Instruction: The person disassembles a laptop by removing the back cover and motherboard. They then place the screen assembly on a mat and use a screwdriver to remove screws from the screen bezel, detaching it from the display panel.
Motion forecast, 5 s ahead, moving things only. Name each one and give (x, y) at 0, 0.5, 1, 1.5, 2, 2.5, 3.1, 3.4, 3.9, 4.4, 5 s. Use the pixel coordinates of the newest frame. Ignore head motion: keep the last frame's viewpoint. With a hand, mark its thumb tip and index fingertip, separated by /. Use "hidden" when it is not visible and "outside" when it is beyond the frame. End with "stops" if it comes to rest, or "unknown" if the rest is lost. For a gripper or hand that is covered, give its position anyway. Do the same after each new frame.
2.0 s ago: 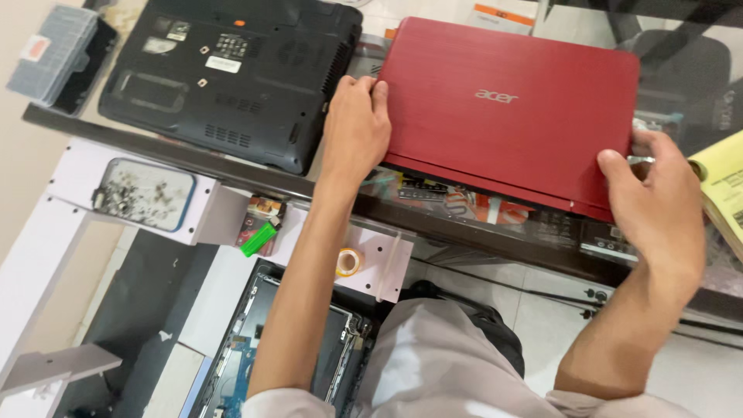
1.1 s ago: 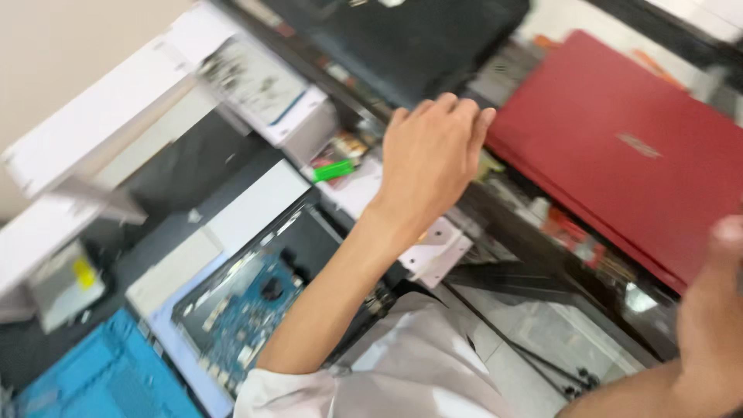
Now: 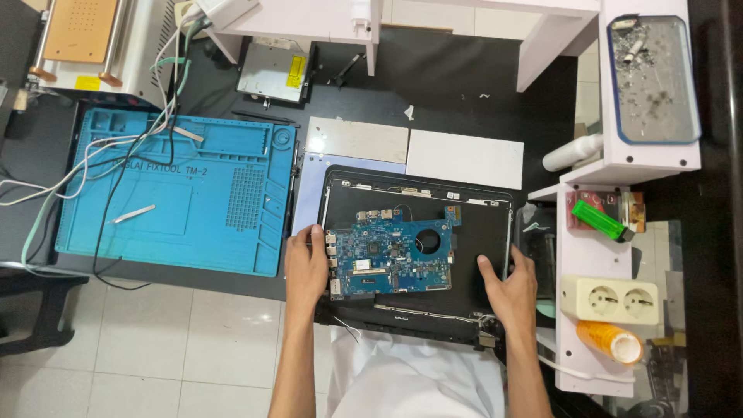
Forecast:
laptop screen assembly: (418, 255) (423, 252) (421, 258) (418, 256) (425, 257) (416, 255) (297, 217) (238, 217) (232, 211) (231, 201) (229, 195)
blue laptop motherboard: (389, 255) (394, 252) (395, 256) (403, 256) (402, 260) (387, 257) (261, 246) (215, 241) (212, 236) (218, 230) (221, 225)
left hand: (318, 229)/(313, 227) (324, 230)/(320, 224) (326, 233)/(325, 233) (332, 230)/(329, 232) (335, 230)/(331, 221) (310, 245)/(318, 236) (214, 302)/(231, 290) (199, 308)/(209, 293) (199, 301)/(209, 286) (203, 292)/(207, 284) (191, 288)/(185, 287)
right hand: (482, 261)/(507, 247) (487, 260)/(513, 244) (492, 261)/(520, 244) (495, 261)/(526, 243) (504, 254)/(521, 240) (490, 232)/(509, 211) (306, 147)/(311, 115) (226, 140)/(218, 116) (217, 142)/(210, 124) (223, 137)/(215, 112) (223, 135)/(214, 118)

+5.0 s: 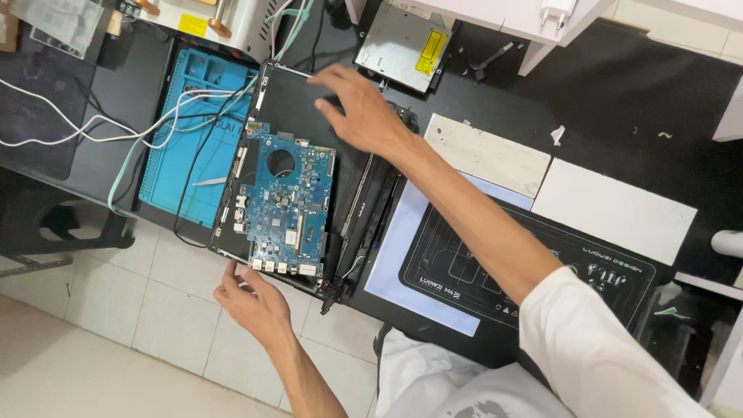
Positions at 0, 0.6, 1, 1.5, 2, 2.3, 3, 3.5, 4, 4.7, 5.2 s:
blue laptop motherboard: (288, 204) (285, 193) (305, 191) stops
left hand: (248, 271)/(240, 264) (254, 246)/(238, 235) (265, 266)/(271, 267) (463, 278)/(452, 243) (467, 269)/(460, 238) (465, 269)/(458, 238) (456, 230)/(449, 205) (445, 154)/(439, 132) (444, 147)/(441, 133) (489, 262)/(499, 231) (491, 261)/(500, 227)
right hand: (320, 111)/(314, 86) (321, 162)/(317, 135) (370, 193)/(367, 162) (548, 292)/(591, 264) (549, 285)/(588, 255) (550, 284)/(589, 256) (609, 222)/(685, 217) (614, 230)/(681, 222) (617, 237)/(669, 221) (556, 302)/(589, 272) (563, 301)/(599, 274)

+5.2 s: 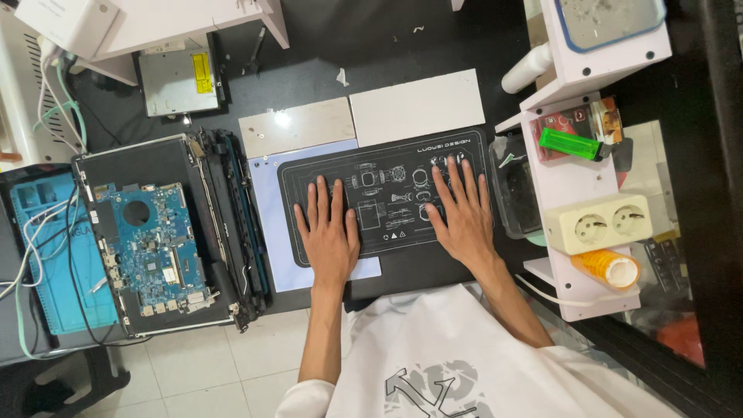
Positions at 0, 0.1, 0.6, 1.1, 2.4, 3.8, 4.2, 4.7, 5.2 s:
laptop screen assembly: (156, 235) (156, 235) (156, 235) (156, 235) (156, 235) (170, 235) (171, 231) (167, 233) (182, 223)
blue laptop motherboard: (151, 250) (151, 250) (151, 250) (151, 250) (151, 250) (171, 263) (173, 260) (178, 256) (158, 277)
left hand: (349, 212)/(337, 181) (349, 211)/(337, 182) (351, 165)/(332, 140) (355, 152)/(342, 129) (190, 292)/(145, 310) (197, 308)/(191, 315) (196, 306)/(188, 315) (189, 302)/(176, 311) (178, 321)/(169, 323)
right hand: (428, 207)/(437, 169) (429, 208)/(439, 173) (425, 140)/(443, 114) (431, 121)/(456, 90) (199, 191)/(183, 167) (190, 161)/(184, 127) (194, 155)/(194, 129) (191, 156)/(196, 128) (190, 140)/(199, 128)

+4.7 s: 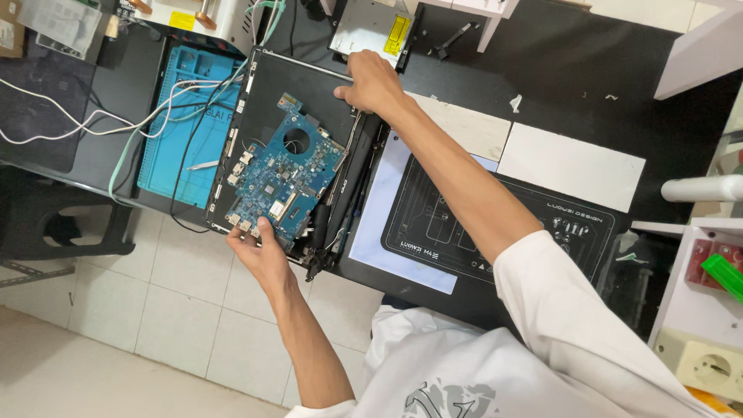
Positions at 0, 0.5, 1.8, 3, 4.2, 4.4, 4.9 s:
laptop screen assembly: (288, 151) (306, 150) (296, 140) (362, 158) (403, 170) (399, 176) (399, 162)
blue laptop motherboard: (284, 176) (253, 184) (251, 184) (246, 167) (250, 124) stops
black L-shaped plastic cover: hidden (302, 217) (302, 217) (301, 203) (327, 198) (329, 206) (269, 202)
left hand: (263, 221)/(245, 221) (240, 230)/(229, 227) (238, 235)/(225, 233) (224, 211)/(215, 198) (344, 219)/(294, 159) (349, 224)/(300, 162) (219, 172)/(242, 184)
right hand: (338, 94)/(355, 73) (348, 81)/(357, 74) (351, 65)/(352, 58) (426, 122)/(422, 124) (508, 158)/(495, 148) (504, 163)/(491, 153) (511, 168)/(502, 158)

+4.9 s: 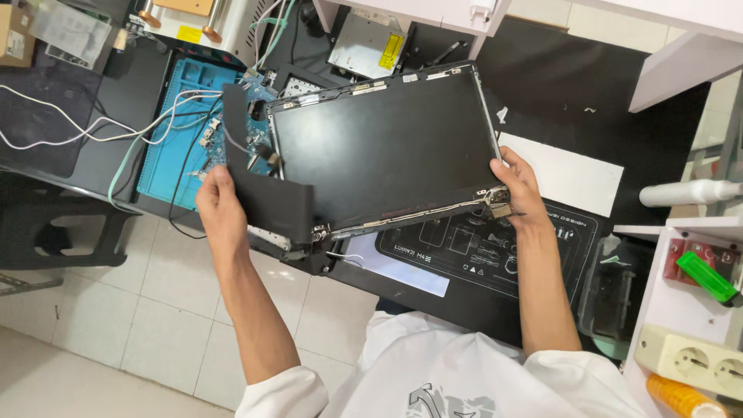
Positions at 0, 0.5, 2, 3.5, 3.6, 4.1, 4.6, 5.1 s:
laptop screen assembly: (387, 153) (403, 162) (463, 209) (484, 151) (485, 149) (485, 144) (487, 141) (494, 142)
black L-shaped plastic cover: (265, 195) (233, 169) (254, 152) stops
left hand: (219, 166)/(240, 178) (202, 179)/(220, 175) (390, 195)/(387, 193) (418, 140)/(414, 126) (418, 140)/(413, 128) (421, 155)/(416, 138) (429, 169)/(431, 149) (452, 165)/(453, 149)
right hand: (492, 162)/(484, 153) (517, 185)/(514, 178) (555, 275)/(557, 272) (571, 221)/(596, 205) (573, 223)/(595, 207) (566, 224)/(594, 205) (574, 225)/(595, 205) (582, 238)/(596, 221)

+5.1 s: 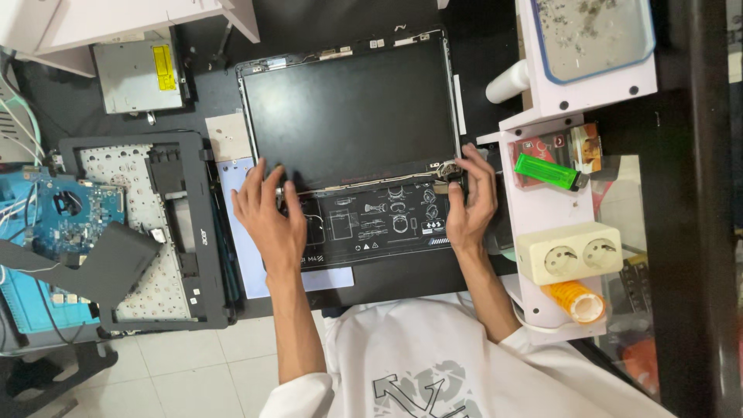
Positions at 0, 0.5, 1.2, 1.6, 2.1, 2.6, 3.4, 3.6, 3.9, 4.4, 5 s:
laptop screen assembly: (348, 114) (344, 114) (346, 118) (356, 117) (366, 118) stops
left hand: (291, 184)/(281, 168) (442, 201)/(444, 176) (435, 195)/(444, 174) (339, 201)/(337, 187) (233, 246)/(227, 237) (243, 251)/(216, 241) (239, 235)/(234, 238) (242, 235)/(235, 241) (236, 237)/(231, 244) (214, 260)/(214, 263) (225, 237)/(229, 232)
right hand: (456, 182)/(460, 159) (457, 191)/(456, 176) (451, 188)/(456, 167) (444, 185)/(446, 166) (453, 203)/(447, 167) (404, 215)/(393, 205) (408, 213)/(395, 208) (406, 210)/(393, 206) (346, 244)/(334, 236) outside (297, 381)/(250, 385)

